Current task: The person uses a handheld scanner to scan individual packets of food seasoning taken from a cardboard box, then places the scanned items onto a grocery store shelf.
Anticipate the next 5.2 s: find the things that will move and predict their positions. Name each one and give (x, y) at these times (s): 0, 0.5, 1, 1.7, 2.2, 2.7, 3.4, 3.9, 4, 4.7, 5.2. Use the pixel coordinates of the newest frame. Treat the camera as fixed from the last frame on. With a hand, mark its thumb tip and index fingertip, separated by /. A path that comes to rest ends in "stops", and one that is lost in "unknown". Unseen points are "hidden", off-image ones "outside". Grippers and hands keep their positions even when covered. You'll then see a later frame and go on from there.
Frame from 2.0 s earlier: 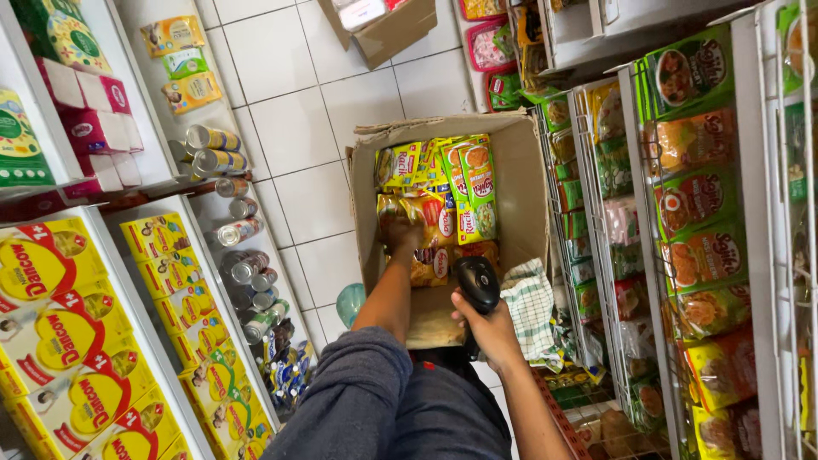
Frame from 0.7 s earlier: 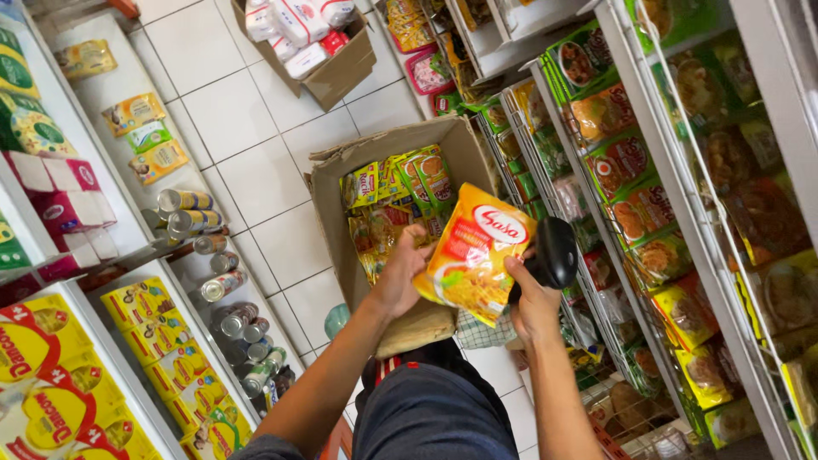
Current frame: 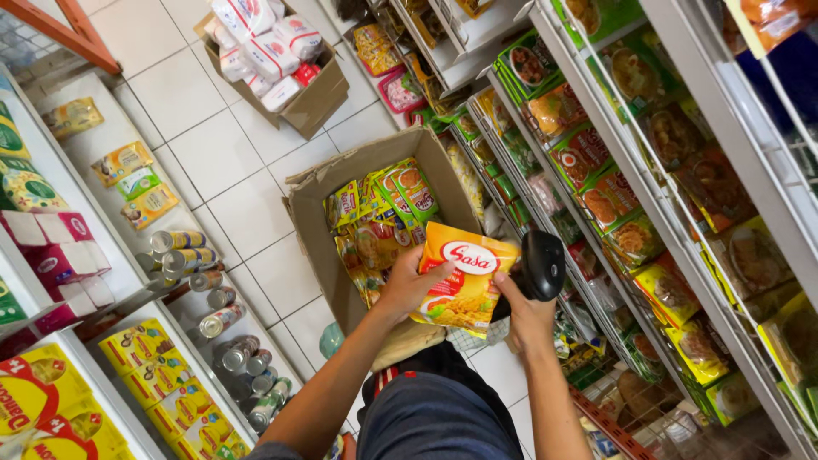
black handheld barcode scanner: (541, 264) (539, 274) (532, 264) (455, 293) (498, 304) (484, 300) (504, 372) (562, 365) (539, 346) (513, 322) (583, 367)
orange-yellow Sasa seasoning packets: (463, 279) (462, 285) (452, 292) (433, 272) (422, 281) (442, 301) (464, 326) (449, 373) (434, 383) (435, 383) (501, 362)
green-and-white checked cloth: (476, 337) (476, 337) (483, 321) (497, 294) (472, 312) (493, 256) (561, 373) (601, 411) (592, 386) (530, 401) outside
left hand: (452, 267)/(453, 253) (445, 263)/(453, 266) (442, 293)/(448, 274) (431, 277)/(443, 266) (419, 295)/(428, 276) (436, 294)/(457, 287) (459, 328)/(498, 322) (403, 378)/(447, 345) (387, 396)/(427, 354) (429, 405)/(432, 364) (494, 401)/(491, 356)
right hand: (497, 278)/(515, 261) (493, 286)/(512, 264) (497, 274)/(508, 267) (432, 315)/(439, 306) (482, 317)/(506, 308) (464, 319)/(489, 295) (497, 387)/(512, 357) (544, 379)/(564, 353) (526, 364)/(556, 333) (501, 336)/(517, 313) (540, 389)/(552, 365)

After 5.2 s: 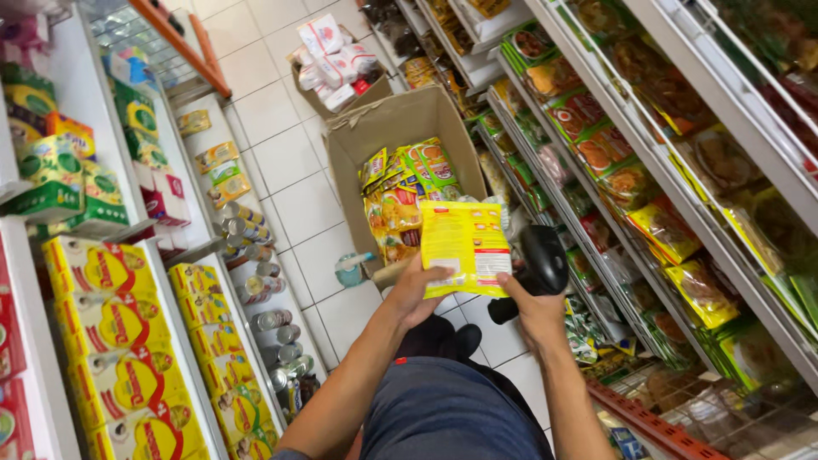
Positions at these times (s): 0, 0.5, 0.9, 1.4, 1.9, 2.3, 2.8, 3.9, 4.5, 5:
black handheld barcode scanner: (542, 261) (584, 287) (546, 318) (563, 296) (538, 307) (535, 304) (620, 323) outside outside hidden
orange-yellow Sasa seasoning packets: (465, 248) (501, 243) (512, 247) (518, 276) (527, 256) (529, 256) (558, 282) outside hidden hidden
left hand: (451, 272)/(457, 244) (478, 276)/(493, 235) (506, 241)/(512, 233) (525, 268)/(519, 269) (520, 242)/(523, 253) (521, 242)/(522, 254) (525, 342)/(552, 339) outside unknown
right hand: (501, 279)/(515, 262) (527, 289)/(554, 277) (503, 307)/(523, 302) (546, 298)/(577, 275) (522, 328)/(544, 303) (520, 331)/(546, 288) (577, 314)/(573, 300) outside outside unknown

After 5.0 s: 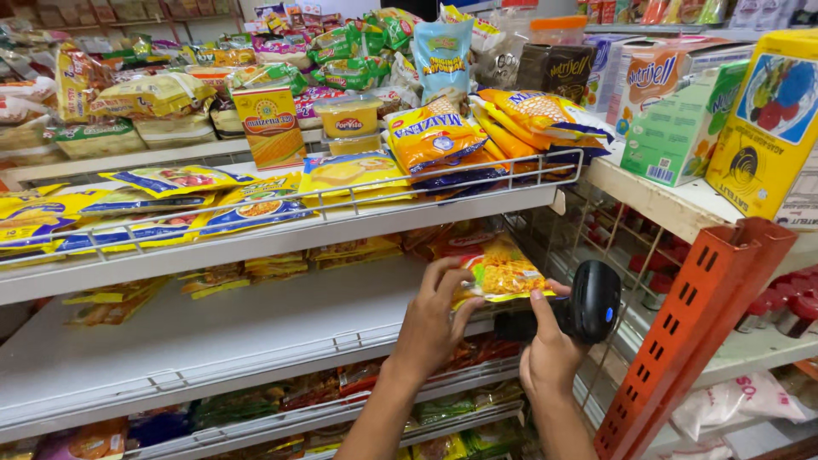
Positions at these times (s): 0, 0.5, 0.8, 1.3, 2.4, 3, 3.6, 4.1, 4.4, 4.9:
black handheld barcode scanner: (593, 302) (567, 291) (534, 330) outside outside outside outside outside outside outside
left hand: (483, 301)/(470, 280) (476, 285)/(471, 279) (445, 317)/(443, 306) outside outside outside outside outside outside outside
right hand: (535, 294)/(562, 285) (531, 297)/(550, 281) (495, 330)/(501, 318) outside outside outside outside outside outside outside

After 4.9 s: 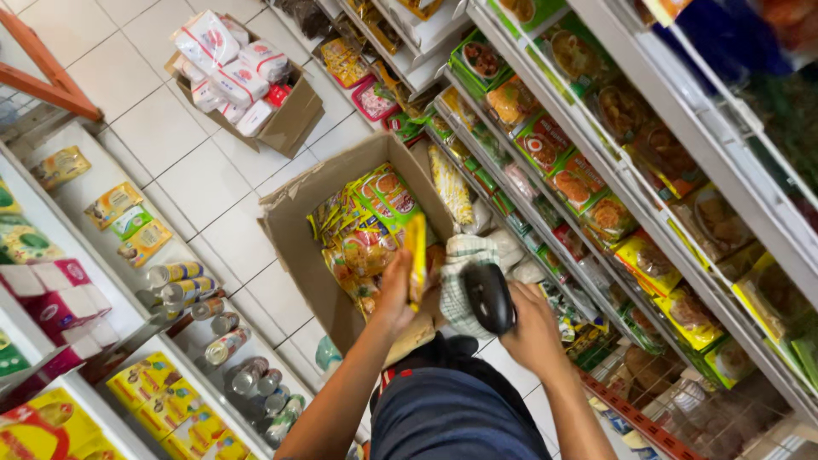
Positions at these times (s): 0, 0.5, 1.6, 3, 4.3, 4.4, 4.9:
black handheld barcode scanner: (488, 296) (453, 310) (570, 363) (552, 390) (537, 382) (540, 384) (548, 390)
green-and-white checked cloth: (464, 275) (488, 292) stops
yellow Racik seasoning packet: (417, 259) (413, 262) (513, 359) (496, 358) (470, 354) (474, 358) (483, 355)
left hand: (407, 251)/(419, 253) (406, 262)/(414, 255) (514, 394)/(506, 358) (495, 393)/(498, 362) (462, 374)/(462, 354) (468, 382)/(468, 358) (463, 382)/(479, 364)
right hand: (504, 323)/(494, 288) (477, 330)/(461, 295) (535, 382)/(541, 359) (504, 398)/(520, 383) (490, 388)/(510, 373) (494, 391)/(514, 376) (499, 397)/(522, 379)

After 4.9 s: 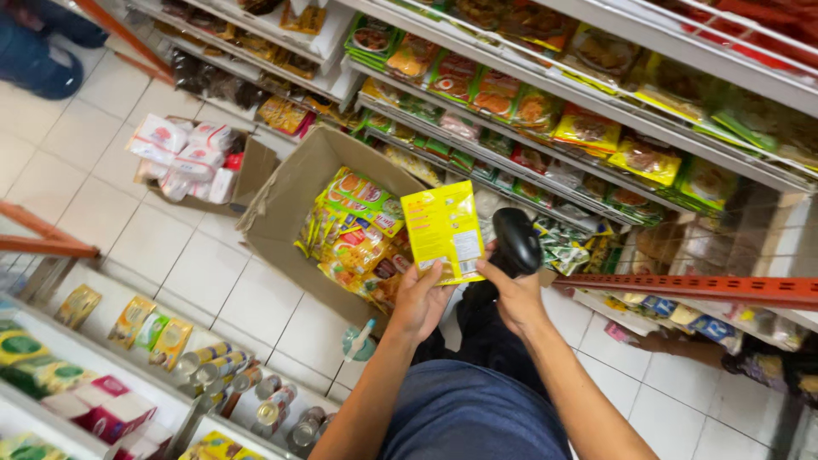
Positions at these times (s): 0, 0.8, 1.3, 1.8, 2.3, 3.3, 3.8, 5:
black handheld barcode scanner: (515, 243) (460, 291) (481, 266) (548, 218) (590, 224) (649, 126) (660, 102) (436, 204)
yellow Racik seasoning packet: (444, 233) (404, 232) (427, 230) (491, 197) (518, 198) (590, 77) (607, 56) hidden
left hand: (439, 263)/(449, 247) (419, 284)/(410, 248) (436, 277)/(424, 232) (453, 238)/(444, 209) (488, 233)/(489, 217) (561, 95)/(557, 78) (564, 69)/(565, 59) (397, 243)/(402, 246)
right hand: (478, 268)/(492, 246) (446, 317)/(460, 318) (450, 284)/(460, 269) (515, 239)/(495, 225) (543, 241)/(560, 220) (610, 133)/(620, 121) (625, 103)/(639, 90) (423, 219)/(424, 219)

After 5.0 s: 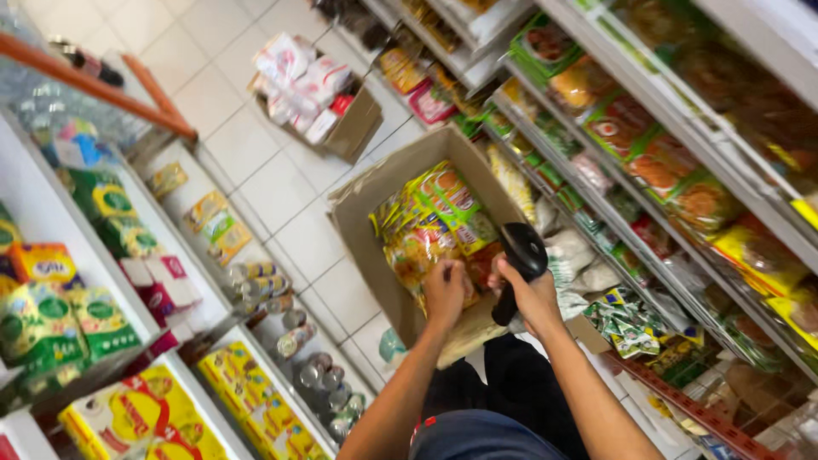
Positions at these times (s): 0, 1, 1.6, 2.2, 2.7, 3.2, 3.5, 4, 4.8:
black handheld barcode scanner: (523, 252) (529, 291) (545, 341) (532, 310) (555, 332) (501, 356) (468, 371) (508, 367) (528, 379)
green-and-white checked cloth: (562, 287) (497, 275) (523, 276) (515, 281) (517, 285) (514, 311) (499, 325) (539, 323) (584, 330)
yellow-green Racik seasoning packet: hidden (450, 263) (472, 332) (442, 309) (444, 258) (465, 308) (469, 276) (481, 291) (496, 323)
left hand: (461, 265)/(463, 269) (455, 261)/(446, 248) (436, 333)/(437, 283) (452, 320)/(451, 304) (437, 282)/(449, 269) (454, 326)/(477, 321) (449, 303)/(473, 302) (453, 297)/(479, 290) (490, 325)/(492, 314)
right hand: (502, 263)/(502, 261) (495, 298)/(500, 292) (507, 346)/(528, 330) (508, 312)/(533, 308) (509, 319)/(527, 317) (465, 345)/(495, 339) (441, 366)/(470, 352) (474, 361)/(500, 351) (487, 376)/(506, 365)

